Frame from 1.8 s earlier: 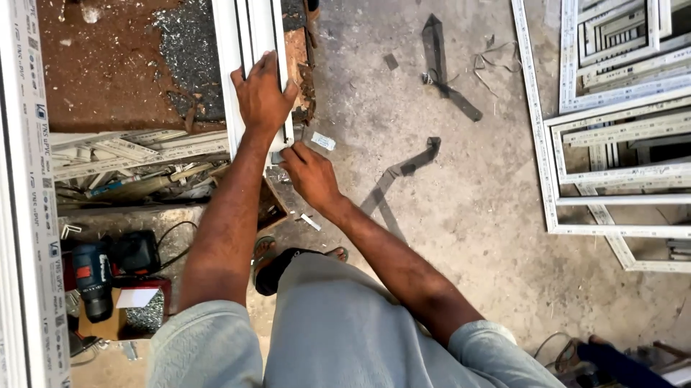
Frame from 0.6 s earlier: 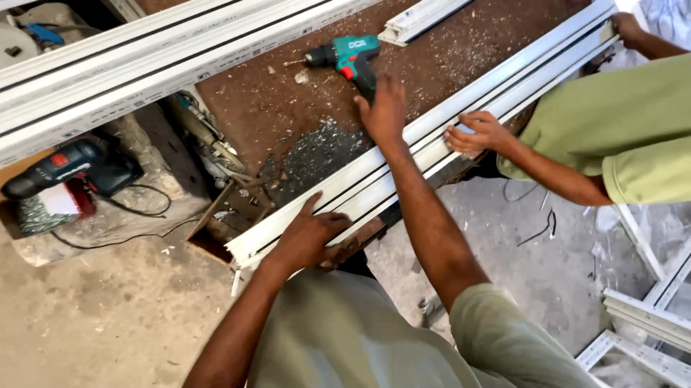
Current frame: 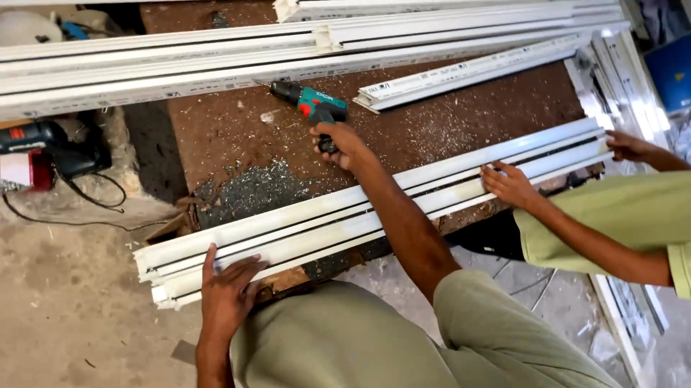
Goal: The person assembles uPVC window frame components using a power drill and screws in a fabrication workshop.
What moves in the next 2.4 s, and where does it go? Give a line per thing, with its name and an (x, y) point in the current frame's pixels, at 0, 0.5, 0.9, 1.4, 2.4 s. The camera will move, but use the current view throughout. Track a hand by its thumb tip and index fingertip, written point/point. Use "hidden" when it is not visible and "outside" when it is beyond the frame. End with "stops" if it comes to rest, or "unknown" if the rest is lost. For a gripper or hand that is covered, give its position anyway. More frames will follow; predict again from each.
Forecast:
teal cordless drill: (317, 109) (287, 188) (225, 254) (254, 249) (224, 264)
long white uPVC profile: (399, 219) (353, 267) (349, 263) (355, 269) (348, 273)
left hand: (260, 280)/(266, 263) (303, 288)/(312, 276) (322, 276)/(321, 280) (333, 277)/(333, 282) (334, 282)/(332, 287)
right hand: (314, 132)/(316, 132) (291, 230)/(286, 200) (264, 257)/(249, 238) (290, 254)/(280, 230) (267, 270)/(253, 240)

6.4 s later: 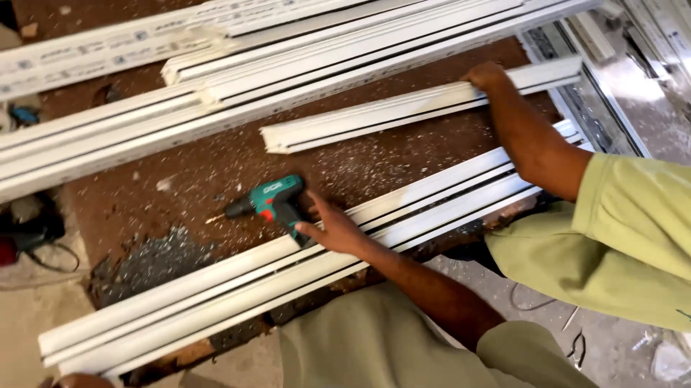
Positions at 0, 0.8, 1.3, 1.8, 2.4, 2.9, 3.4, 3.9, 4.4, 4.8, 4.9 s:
teal cordless drill: (276, 202) (362, 200) (422, 338) (394, 355) outside (416, 377) (353, 381) (226, 377) (200, 342) (239, 352) (235, 376)
long white uPVC profile: (335, 264) (229, 301) (264, 283) (305, 286) (395, 276) (335, 249) (354, 241) (290, 239) (289, 245) (294, 241) (313, 246)
left hand: (82, 368)/(64, 368) (167, 247)/(168, 237) (270, 310)/(266, 276) (270, 318)/(271, 300) (289, 299)/(283, 276) (200, 304)/(202, 260) (204, 279)/(212, 264) (184, 302)/(194, 280) (174, 300)/(183, 281) (185, 297)/(179, 260) (184, 296)/(187, 266)
right hand: (300, 229)/(311, 190) (331, 273)/(380, 220) (404, 333)/(388, 303) (385, 370)/(390, 356) outside outside/(397, 383) (336, 383)/(341, 386) outside/(209, 385) (174, 363)/(189, 340) (199, 370)/(207, 358) (210, 382)/(218, 369)

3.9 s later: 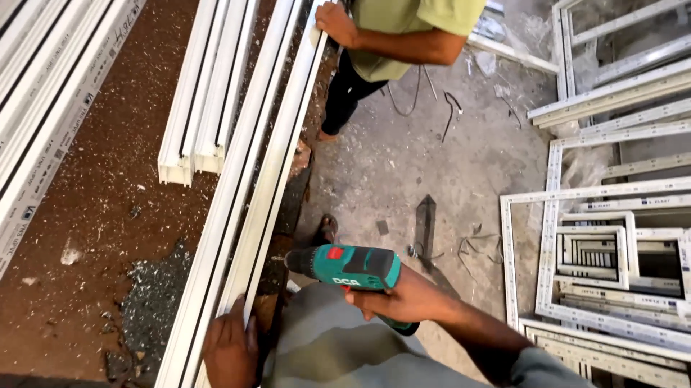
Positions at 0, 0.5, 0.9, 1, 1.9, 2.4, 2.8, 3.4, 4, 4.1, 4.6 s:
teal cordless drill: (351, 269) (308, 285) (336, 261) (352, 273) (352, 266) (269, 314) (277, 359) outside outside outside outside
long white uPVC profile: (274, 167) (278, 172) (276, 175) (291, 162) (243, 231) (183, 271) stops
left hand: (253, 320)/(241, 297) (245, 329)/(233, 309) (248, 323)/(208, 308) (245, 326)/(220, 302) outside outside outside outside outside outside outside
right hand: (352, 296)/(348, 288) (310, 314)/(299, 295) (328, 301)/(323, 293) (344, 296)/(337, 287) (330, 292)/(312, 276) (257, 342)/(244, 331) (273, 387)/(257, 361) outside outside outside outside

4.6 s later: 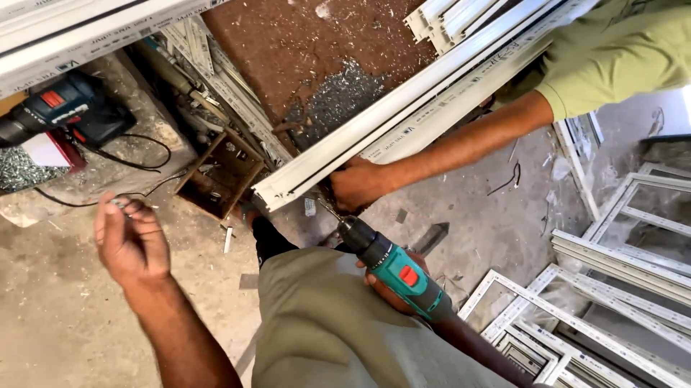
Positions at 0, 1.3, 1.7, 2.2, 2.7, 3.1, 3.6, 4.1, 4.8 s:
teal cordless drill: (399, 274) (499, 330) (504, 327) (512, 325) (508, 325) (498, 303) (488, 246) (482, 244) (477, 243)
long white uPVC profile: (464, 95) (464, 95) (464, 95) (464, 95) (464, 95) (464, 95) (502, 138) (508, 134) (496, 145)
handful of small screws: (122, 204) (435, 284) (430, 276) (442, 271) (440, 284) (447, 250) hidden hidden hidden
left hand: (112, 208)/(114, 199) (436, 285)/(437, 267) (429, 270)/(433, 261) (439, 268)/(440, 265) (458, 276)/(451, 273) (445, 243)/(445, 241) (432, 214)/(422, 209) (413, 220)/(410, 195) (419, 212)/(410, 206)
right hand: (369, 275)/(364, 265) (486, 338)/(490, 331) (491, 333)/(496, 328) (499, 329)/(502, 325) (502, 326)/(502, 316) (488, 307)/(492, 295) (489, 262)/(489, 252) (485, 258)/(482, 245) (483, 254)/(480, 242)

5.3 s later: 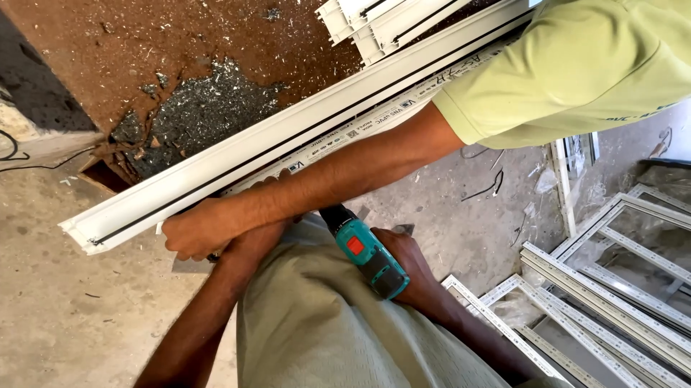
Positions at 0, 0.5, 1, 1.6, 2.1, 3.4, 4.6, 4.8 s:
teal cordless drill: (362, 248) (358, 248) (360, 255) (354, 244) (358, 233) (534, 221) (587, 126) (586, 119)
long white uPVC profile: (405, 106) (443, 80) (438, 81) (425, 72) (424, 68) (423, 82) stops
handful of small screws: hidden hidden hidden hidden hidden (457, 157) (541, 50) (539, 45)
left hand: (294, 201)/(287, 176) (296, 195)/(287, 179) (286, 171)/(293, 150) (276, 156)/(286, 138) (277, 151)/(285, 132) (456, 147)/(459, 142) (545, 39)/(544, 44) (541, 29)/(543, 37)
right hand: (364, 265)/(369, 251) (359, 260)/(367, 242) (374, 254)/(378, 239) (366, 242)/(371, 225) (367, 235)/(374, 216) (523, 229)/(519, 212) (571, 128)/(578, 113) (574, 120)/(579, 107)

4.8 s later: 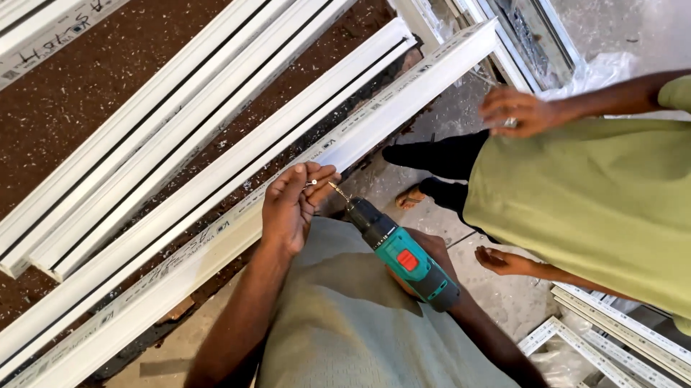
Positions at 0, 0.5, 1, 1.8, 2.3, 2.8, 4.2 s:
teal cordless drill: (404, 258) (451, 195) (469, 171) (474, 137) (480, 132) (476, 108) (460, 85)
long white uPVC profile: (221, 242) (221, 242) (221, 242) (221, 242) (233, 185) (229, 187) (279, 185)
handful of small screws: (310, 183) (361, 130) (383, 97) (407, 73) hidden hidden hidden
left hand: (299, 168)/(318, 166) (352, 114)/(359, 119) (378, 78)/(381, 85) (400, 65)/(402, 66) (380, 56)/(378, 64) (360, 68)/(349, 62) (384, 58)/(369, 46)
right hand: (389, 262)/(389, 245) (439, 202)/(439, 180) (460, 178)/(459, 158) (468, 141)/(465, 122) (461, 136)/(464, 128) (463, 120)/(463, 117) (453, 96)/(456, 90)

